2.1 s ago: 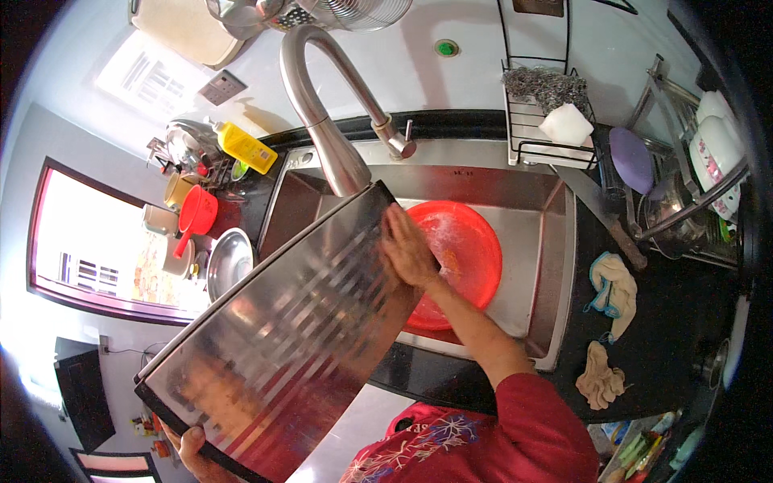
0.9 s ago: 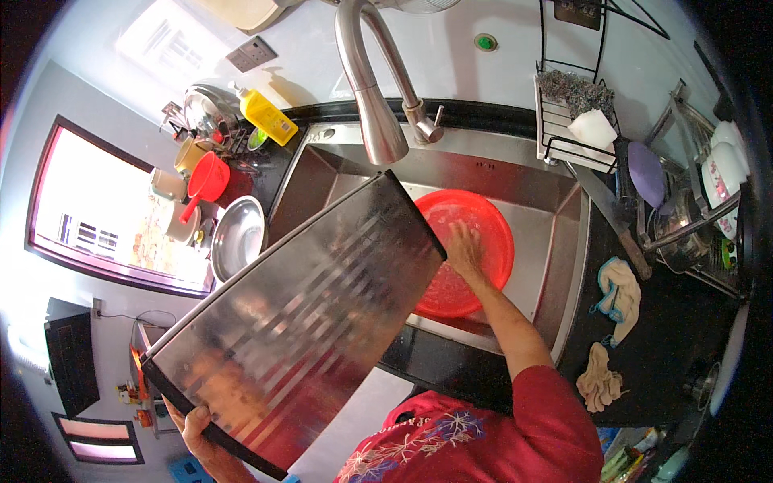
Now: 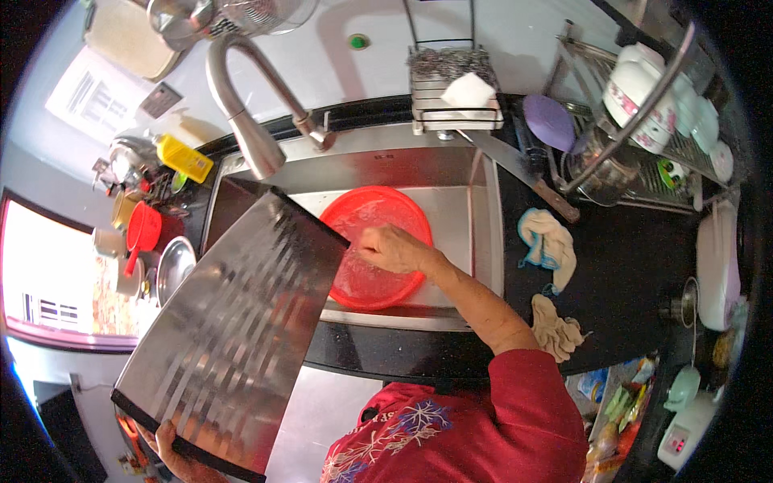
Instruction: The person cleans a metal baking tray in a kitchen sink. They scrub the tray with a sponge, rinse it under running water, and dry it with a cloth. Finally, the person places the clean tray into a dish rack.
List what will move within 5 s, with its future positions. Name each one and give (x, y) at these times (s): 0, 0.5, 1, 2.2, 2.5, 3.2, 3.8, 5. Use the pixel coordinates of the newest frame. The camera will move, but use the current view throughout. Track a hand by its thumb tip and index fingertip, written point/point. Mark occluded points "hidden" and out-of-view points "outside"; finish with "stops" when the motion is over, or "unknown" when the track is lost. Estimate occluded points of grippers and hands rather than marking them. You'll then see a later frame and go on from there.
metal tray with black ends: (236, 336) (243, 325) (233, 339) (209, 358) (213, 368) (213, 363) (214, 355) (216, 353)
beige cloth: (556, 330) (556, 330) (549, 311) (173, 401) (253, 216) (178, 334) (244, 360) (326, 267)
left hand: (170, 425)/(144, 398) (170, 411)/(149, 386) (174, 413)/(149, 390) (186, 449)/(160, 423) (191, 466)/(159, 432) (193, 455)/(165, 426) (188, 441)/(165, 416) (181, 450)/(160, 422)
right hand: (362, 252)/(369, 254) (428, 302)/(430, 286) (538, 327)/(543, 313) (197, 413)/(185, 410) (247, 233)/(253, 216) (204, 362)/(190, 351) (261, 386)/(250, 378) (320, 261)/(327, 249)

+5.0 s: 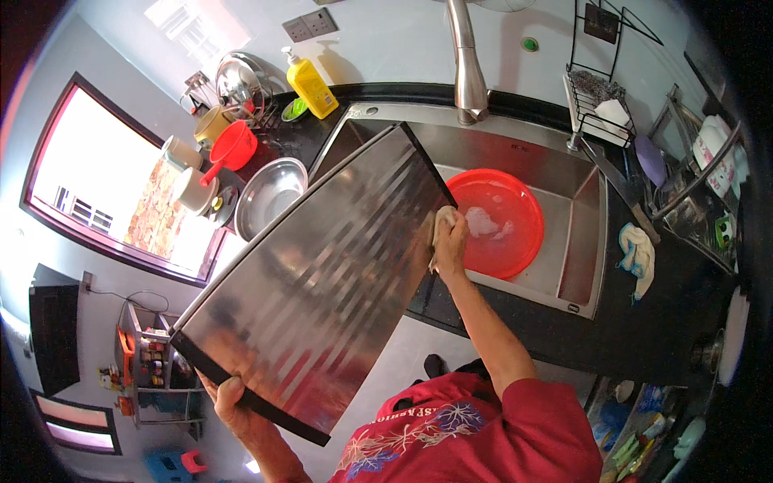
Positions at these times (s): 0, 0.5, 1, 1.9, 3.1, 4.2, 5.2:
metal tray with black ends: (320, 278) (323, 266) (378, 295) (456, 334) (561, 303) (546, 297) (548, 296)
beige cloth: (443, 229) (461, 226) (478, 209) hidden (655, 249) (564, 253) (632, 258)
left hand: (235, 382)/(216, 341) (219, 387)/(195, 352) (187, 378)/(206, 351) (293, 356)/(297, 324) (433, 375)/(423, 346) (451, 350)/(442, 333) (447, 350)/(440, 339)
right hand: (440, 221)/(448, 213) (469, 193)/(456, 195) (498, 204)/(482, 201) (619, 278)/(612, 265) (649, 253)/(653, 247) (525, 276)/(538, 245) (624, 273)/(636, 259)

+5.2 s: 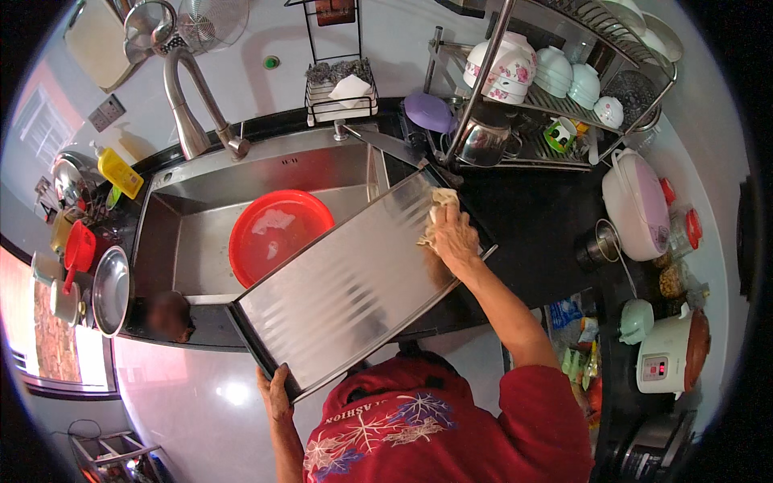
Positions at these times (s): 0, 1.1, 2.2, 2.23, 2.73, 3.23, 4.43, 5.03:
beige cloth: (440, 211) (379, 211) (270, 346) (261, 340) (268, 348) (316, 337) (422, 241) (333, 257)
left hand: (285, 368)/(276, 361) (293, 366)/(283, 357) (269, 368)/(286, 359) (270, 368)/(285, 360) (256, 373)/(280, 355) (281, 365)/(279, 359) (279, 362)/(275, 353) (281, 358)/(281, 353)
right hand: (437, 229)/(445, 211) (372, 234)/(372, 218) (274, 346)/(263, 344) (267, 337)/(255, 332) (281, 369)/(261, 355) (338, 353)/(322, 343) (431, 253)/(425, 234) (328, 263)/(325, 239)

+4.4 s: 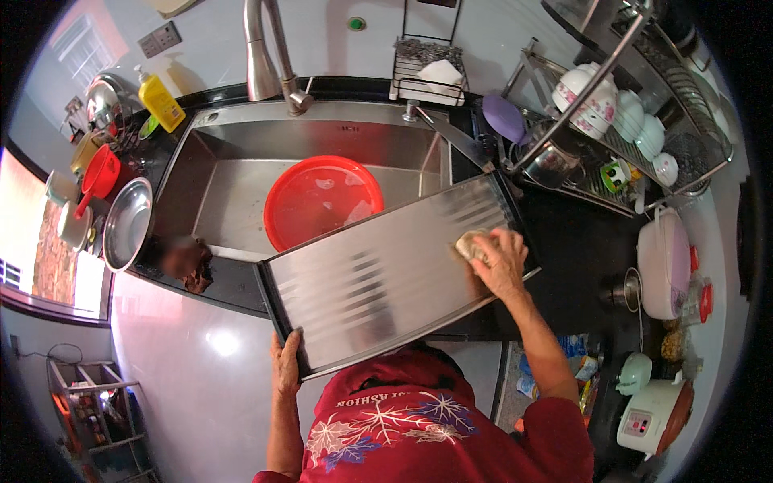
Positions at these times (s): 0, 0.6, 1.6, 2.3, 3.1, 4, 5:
beige cloth: (472, 245) (388, 240) (285, 261) (318, 351) (294, 337) (352, 221) (508, 231)
left hand: (298, 335)/(293, 324) (301, 332)/(301, 326) (282, 325)/(298, 331) (274, 319)/(302, 312) (246, 333)/(293, 316) (292, 326)/(293, 320) (288, 327)/(291, 324)
right hand: (477, 259)/(477, 239) (375, 245)/(380, 220) (279, 270)/(278, 249) (331, 359)/(323, 356) (309, 349)/(288, 350) (371, 242)/(368, 231) (519, 240)/(517, 219)

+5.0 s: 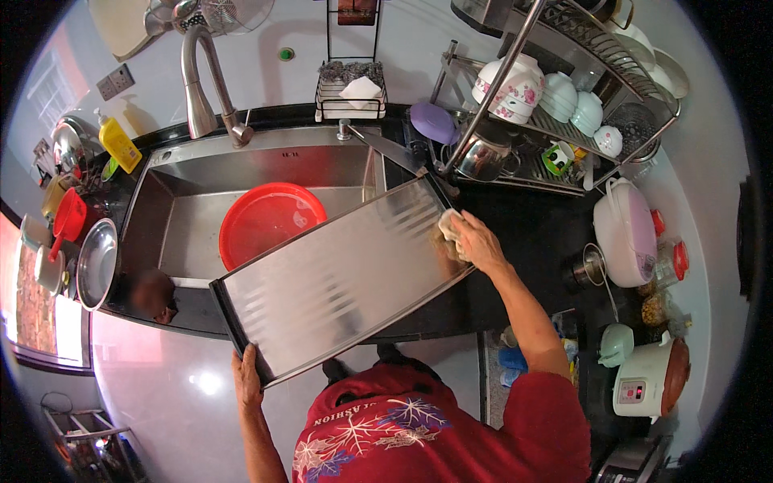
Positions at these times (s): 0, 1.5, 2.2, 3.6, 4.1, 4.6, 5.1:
beige cloth: (452, 229) (439, 222) (259, 327) (453, 241) (442, 233) (509, 239) (503, 247)
left hand: (250, 347)/(253, 344) (259, 347)/(256, 341) (242, 343)/(255, 337) (254, 345)/(252, 340) (251, 356)/(245, 345) (251, 379)/(244, 367) (256, 376)/(249, 365)
right hand: (462, 236)/(456, 216) (428, 234)/(435, 221) (278, 346)/(265, 341) (477, 266)/(483, 268) (442, 247)/(446, 233) (504, 259)/(510, 250) (500, 265)/(509, 254)

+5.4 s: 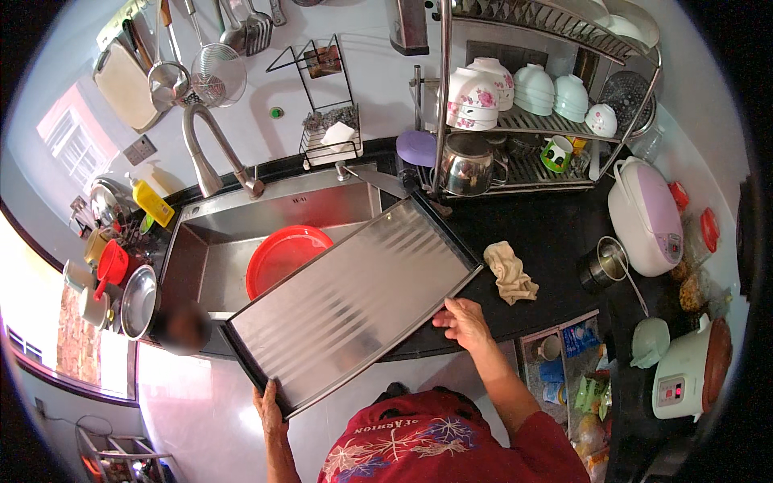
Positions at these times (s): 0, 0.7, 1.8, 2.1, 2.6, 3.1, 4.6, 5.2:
metal tray with black ends: (350, 304) (400, 277) (560, 211) (562, 199) (558, 192) (570, 192) (559, 187) (558, 186)
left hand: (271, 382)/(268, 375) (274, 351)/(273, 342) (464, 231)/(451, 238) (478, 210)/(471, 219) (468, 201)/(456, 209) (468, 204)/(467, 208) (482, 202)/(475, 206) (483, 206)/(476, 208)
right hand: (447, 299)/(446, 304) (512, 295)/(513, 295) (641, 237)/(637, 247) (639, 232)/(635, 242) (636, 224)/(633, 234) (636, 219)/(634, 229) stops

